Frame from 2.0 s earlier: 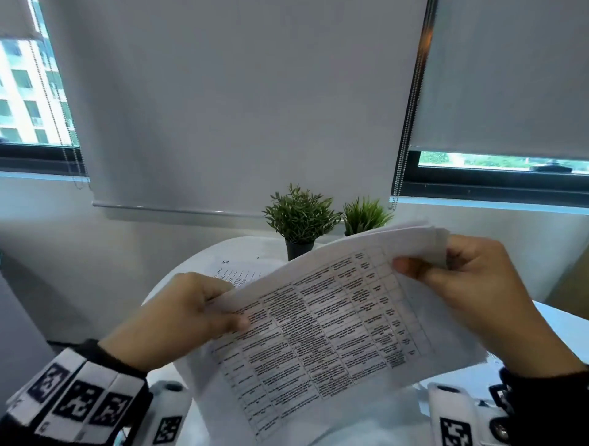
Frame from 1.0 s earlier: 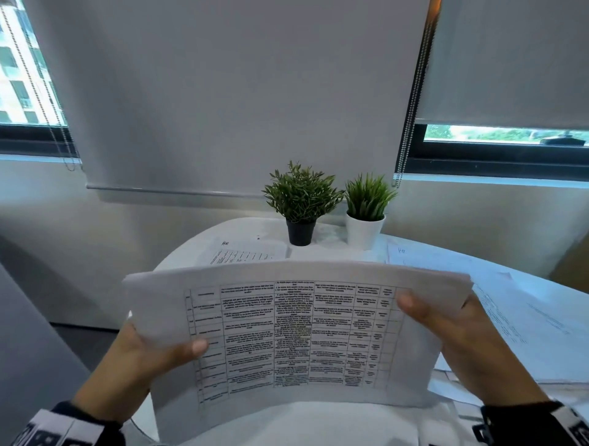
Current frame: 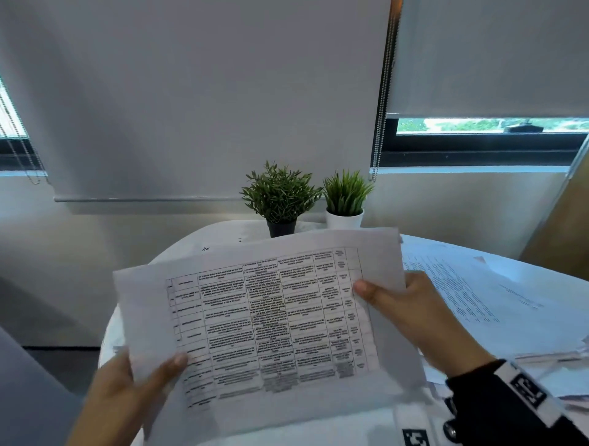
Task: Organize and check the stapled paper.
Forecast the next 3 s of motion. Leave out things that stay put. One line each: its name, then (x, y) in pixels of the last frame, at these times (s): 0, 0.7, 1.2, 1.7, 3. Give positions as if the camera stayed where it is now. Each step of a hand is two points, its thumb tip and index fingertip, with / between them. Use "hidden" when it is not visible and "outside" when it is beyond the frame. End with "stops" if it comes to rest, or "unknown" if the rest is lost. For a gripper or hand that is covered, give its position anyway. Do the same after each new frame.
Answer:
paper set with printed table: (271, 331) (249, 355) (229, 381) (254, 374) (275, 333)
blue stapler: hidden hidden (326, 286) (323, 187) (267, 214)
left hand: (195, 375)/(175, 319) (224, 294)/(231, 307) (177, 342)/(190, 356) (184, 334)/(198, 349) (239, 404)/(243, 393)
right hand: (354, 283)/(353, 290) (271, 243)/(289, 257) (330, 285)/(339, 282) (322, 170)/(320, 176) (263, 188)/(257, 210)

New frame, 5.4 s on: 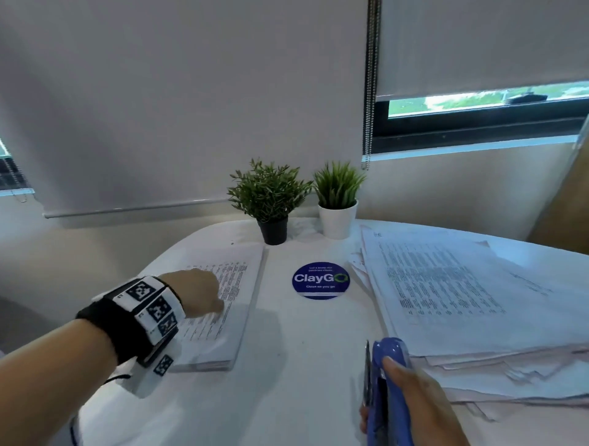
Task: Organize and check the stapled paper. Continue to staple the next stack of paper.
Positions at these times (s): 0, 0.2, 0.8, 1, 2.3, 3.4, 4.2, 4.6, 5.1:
blue stapler: hidden (395, 390) hidden hidden (390, 396) (311, 387) (295, 387) (286, 389) (283, 396)
paper set marked HR: (442, 285) (442, 285) (442, 285) (442, 285) (407, 356) (380, 409) (348, 414) stops

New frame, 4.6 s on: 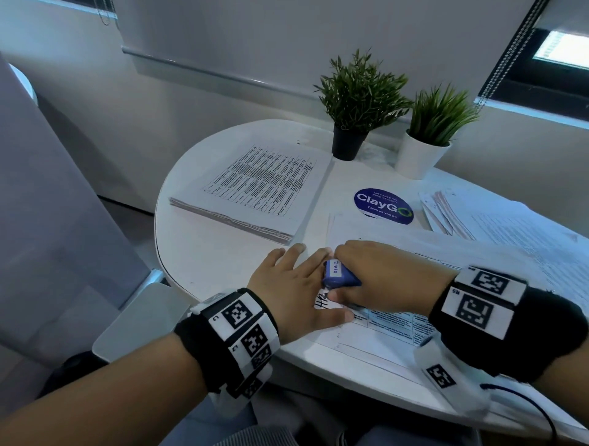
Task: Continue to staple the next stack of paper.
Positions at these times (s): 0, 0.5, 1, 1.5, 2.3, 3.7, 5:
blue stapler: (342, 275) (340, 278) (341, 277) (354, 287) (340, 263) hidden hidden
left hand: (354, 315)/(345, 258) (354, 317)/(349, 260) (355, 317)/(346, 263) (353, 316)/(342, 258) (321, 266)/(326, 259) unknown
right hand: (327, 293)/(344, 273) (323, 292)/(338, 267) (327, 290)/(339, 269) (328, 291)/(348, 283) (320, 274)/(346, 266) unknown

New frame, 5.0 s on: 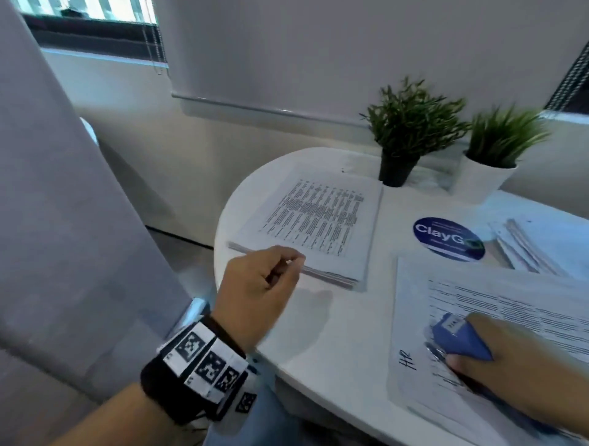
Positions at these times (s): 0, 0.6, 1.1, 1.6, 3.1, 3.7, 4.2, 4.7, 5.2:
blue stapler: hidden (530, 370) (542, 352) (438, 308) (427, 314) (423, 327) (430, 317) (438, 317) (440, 314)
paper set marked HR: (497, 340) (557, 367) outside outside stops

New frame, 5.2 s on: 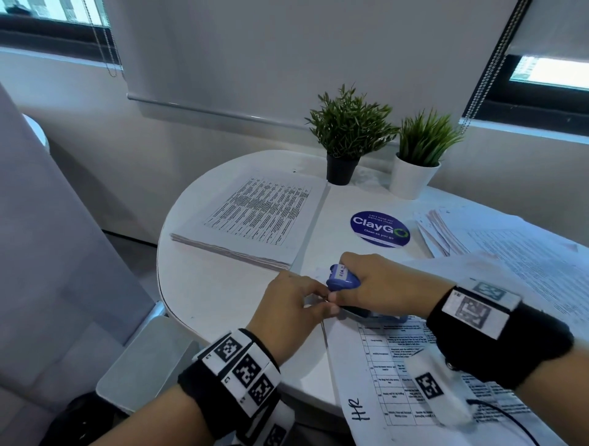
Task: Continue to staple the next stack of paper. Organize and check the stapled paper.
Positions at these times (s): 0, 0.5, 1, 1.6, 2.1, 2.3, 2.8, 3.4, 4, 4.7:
blue stapler: (350, 287) (370, 303) hidden hidden hidden hidden (397, 315) (383, 231) (396, 232) (396, 232)
paper set marked HR: (442, 363) (442, 363) (442, 363) (442, 363) (442, 363) (442, 363) (442, 363) (442, 363) (442, 363) (456, 350)
left hand: (339, 308)/(336, 302) (305, 299)/(310, 300) unknown
right hand: (328, 297)/(347, 285) (356, 300)/(377, 300) unknown

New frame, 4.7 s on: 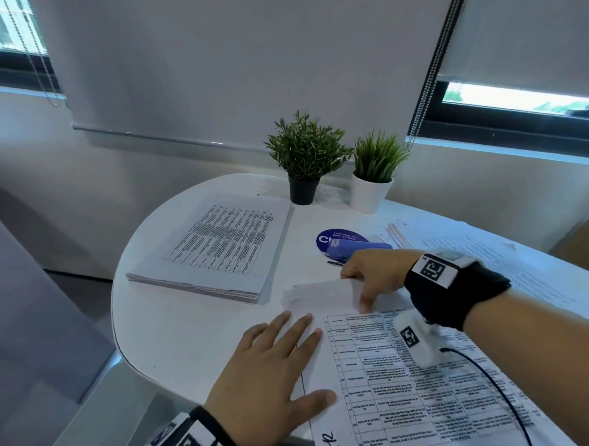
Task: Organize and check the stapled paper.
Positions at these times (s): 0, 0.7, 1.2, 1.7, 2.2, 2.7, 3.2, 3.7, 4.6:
paper set marked HR: (419, 368) (341, 244) (350, 218) (361, 226) (340, 251) (325, 276) (329, 274) (326, 283) (341, 268)
left hand: (332, 397)/(311, 359) (273, 245)/(264, 217) (266, 185)/(269, 164) (289, 203)/(294, 192) (295, 196)/(300, 196) (221, 263)/(215, 228) (231, 302)/(235, 250) (231, 296)/(233, 247) (256, 224)/(208, 155)
right hand: (359, 315)/(356, 294) (416, 179)/(422, 158) (434, 180)/(429, 169) (425, 188)/(410, 190) (416, 186)/(464, 106) (449, 242)/(439, 232) (440, 263)/(423, 239) (436, 259)/(413, 237) (397, 206)/(394, 207)

